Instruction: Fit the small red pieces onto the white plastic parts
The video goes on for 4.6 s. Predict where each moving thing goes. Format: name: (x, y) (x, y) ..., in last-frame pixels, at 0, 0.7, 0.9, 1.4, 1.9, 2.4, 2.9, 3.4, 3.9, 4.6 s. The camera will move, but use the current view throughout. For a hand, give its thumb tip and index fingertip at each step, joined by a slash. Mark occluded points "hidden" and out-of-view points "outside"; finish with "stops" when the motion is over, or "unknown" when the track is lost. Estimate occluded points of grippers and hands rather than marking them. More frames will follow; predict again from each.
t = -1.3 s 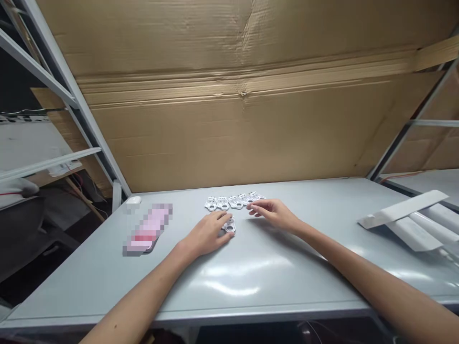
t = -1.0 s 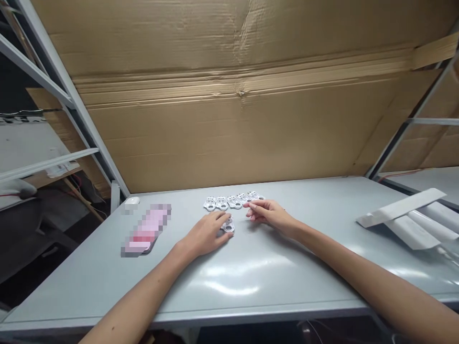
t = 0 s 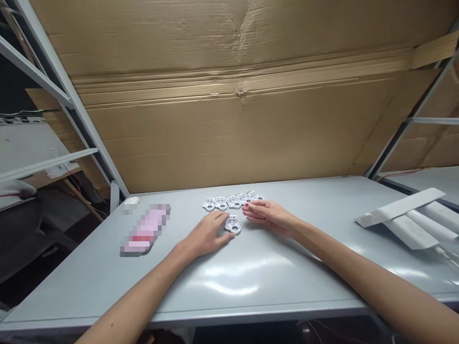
white plastic ring part: (232, 225) (239, 229) (238, 230) (236, 229) (222, 224) (194, 206) stops
white plastic ring part: (209, 204) (209, 204) (209, 204) (209, 204) (209, 204) (209, 204) (209, 204) (213, 217) (220, 222) (225, 226)
small red piece: (246, 205) (239, 223) (239, 223) (238, 224) hidden hidden hidden hidden hidden hidden
left hand: (234, 235)/(235, 220) (237, 236)/(237, 223) (237, 236)/(237, 225) (235, 234)/(235, 226) (225, 232)/(224, 223) (196, 212)/(196, 206) (200, 209)/(205, 200) (214, 213)/(216, 216) (223, 228)/(223, 221) (228, 232)/(231, 222)
right hand: (247, 208)/(244, 209) (245, 224)/(241, 229) (244, 225)/(240, 230) (245, 229)/(237, 233) (241, 231)/(229, 221) (243, 230)/(236, 227) (243, 230)/(237, 227) (278, 200)/(273, 201) (271, 208)/(272, 214) (270, 210)/(267, 213)

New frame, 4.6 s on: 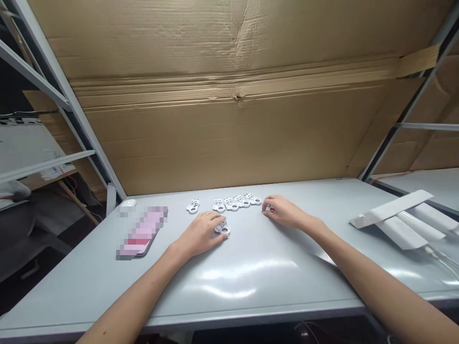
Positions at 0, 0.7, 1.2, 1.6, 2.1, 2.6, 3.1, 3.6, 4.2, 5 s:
white plastic ring part: (223, 228) (223, 229) (224, 229) (224, 228) (229, 228) (234, 231) (235, 232) (231, 230) (227, 228) (205, 215)
small red piece: (267, 206) (248, 205) (243, 210) (244, 209) (242, 220) (235, 224) (235, 225) hidden hidden hidden
left hand: (226, 235)/(228, 224) (226, 235)/(229, 225) (226, 234)/(229, 225) (227, 237)/(229, 220) (229, 238)/(229, 220) (230, 237)/(231, 226) (232, 239)/(232, 226) (228, 236)/(229, 224) (230, 236)/(227, 224) (205, 221)/(207, 213)
right hand: (267, 212)/(264, 215) (248, 206)/(248, 212) (247, 209)/(244, 208) (246, 208)/(244, 209) (241, 219)/(240, 224) (238, 228)/(236, 231) (239, 229)/(233, 233) (243, 228)/(234, 228) (241, 233)/(229, 226) (242, 238)/(235, 230)

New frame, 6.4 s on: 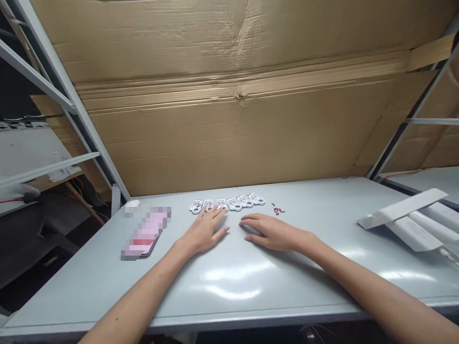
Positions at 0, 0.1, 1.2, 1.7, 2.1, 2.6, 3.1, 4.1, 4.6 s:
white plastic ring part: (222, 204) (222, 205) (226, 216) (225, 216) (228, 219) (230, 220) (240, 226) (234, 226) (223, 216)
small red piece: hidden hidden (271, 204) (250, 203) (247, 206) (250, 206) (241, 220) (234, 221) hidden
left hand: (229, 228)/(231, 211) (228, 228)/(231, 211) (228, 228)/(233, 226) (224, 226)/(229, 218) (230, 233)/(234, 231) (227, 232)/(232, 225) (237, 243)/(244, 235) (233, 236)/(237, 234) (228, 236)/(228, 227)
right hand: (245, 238)/(238, 231) (246, 235)/(239, 230) (273, 206)/(273, 210) (252, 207)/(247, 203) (251, 202)/(247, 207) (249, 207)/(247, 209) (243, 222)/(241, 225) (243, 234)/(230, 229) (244, 234)/(234, 222)

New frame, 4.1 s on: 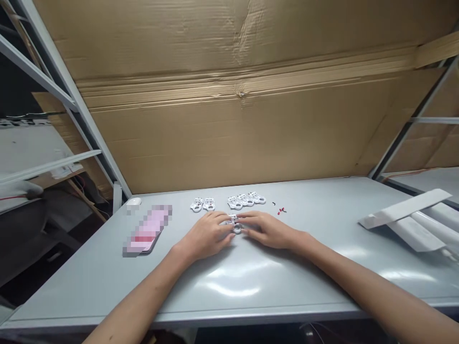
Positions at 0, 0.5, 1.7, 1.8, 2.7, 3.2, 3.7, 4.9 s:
white plastic ring part: (235, 225) (224, 214) (220, 203) stops
white plastic ring part: (235, 203) (235, 203) (236, 208) (237, 213) (238, 218) stops
small red piece: hidden hidden hidden hidden (275, 209) (252, 206) (250, 208) (247, 209)
left hand: (233, 234)/(238, 232) (228, 234)/(229, 225) (233, 232)/(231, 216) (236, 235)/(233, 217) (238, 239)/(240, 224) (237, 240)/(239, 224) (237, 240)/(239, 224) (239, 253)/(241, 224)
right hand: (243, 232)/(230, 227) (245, 232)/(234, 220) (242, 237)/(233, 219) (242, 241)/(234, 229) (277, 212)/(277, 215) (253, 210)/(250, 214) (251, 208)/(248, 212) (248, 212)/(244, 211)

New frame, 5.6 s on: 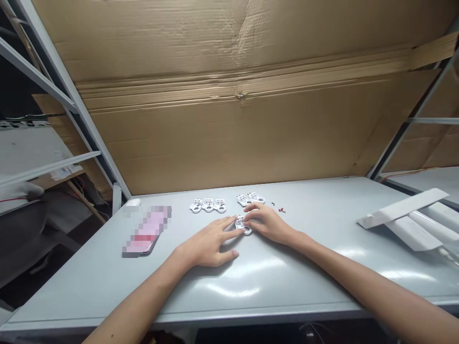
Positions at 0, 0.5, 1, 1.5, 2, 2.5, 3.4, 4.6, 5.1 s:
white plastic ring part: (243, 225) (240, 221) (237, 217) (236, 213) (232, 204) stops
white plastic ring part: (245, 200) (245, 200) (245, 200) (245, 200) (245, 200) (245, 200) (246, 203) (245, 220) (245, 220)
small red piece: hidden hidden hidden hidden hidden hidden hidden (280, 212) (263, 208)
left hand: (236, 256)/(246, 232) (238, 252)/(242, 226) (239, 248)/(241, 223) (241, 241)/(241, 220) (241, 227)/(237, 213) (239, 227)/(236, 211) (238, 231)/(236, 223) (240, 246)/(244, 224) (238, 238)/(241, 218)
right hand: (247, 221)/(244, 226) (247, 222)/(239, 221) (250, 224)/(237, 216) (254, 225)/(247, 221) (253, 226)/(245, 220) (253, 227)/(245, 221) (252, 223)/(246, 216) (283, 216)/(287, 218) (267, 206)/(270, 212)

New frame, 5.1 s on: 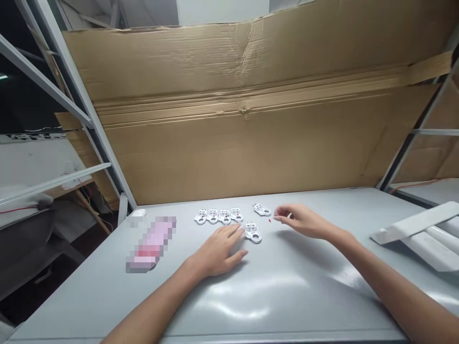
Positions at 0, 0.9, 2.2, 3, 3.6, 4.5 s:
small red piece: (270, 220) (258, 220) (263, 218) (256, 222) (251, 230) (249, 231)
left hand: (245, 252)/(248, 231) (248, 256)/(255, 234) (248, 255)/(253, 241) stops
right hand: (275, 218)/(278, 225) (260, 220)/(259, 224) (261, 221)/(260, 222) (256, 220)/(255, 228) (254, 229)/(250, 232) (256, 237)/(246, 235)

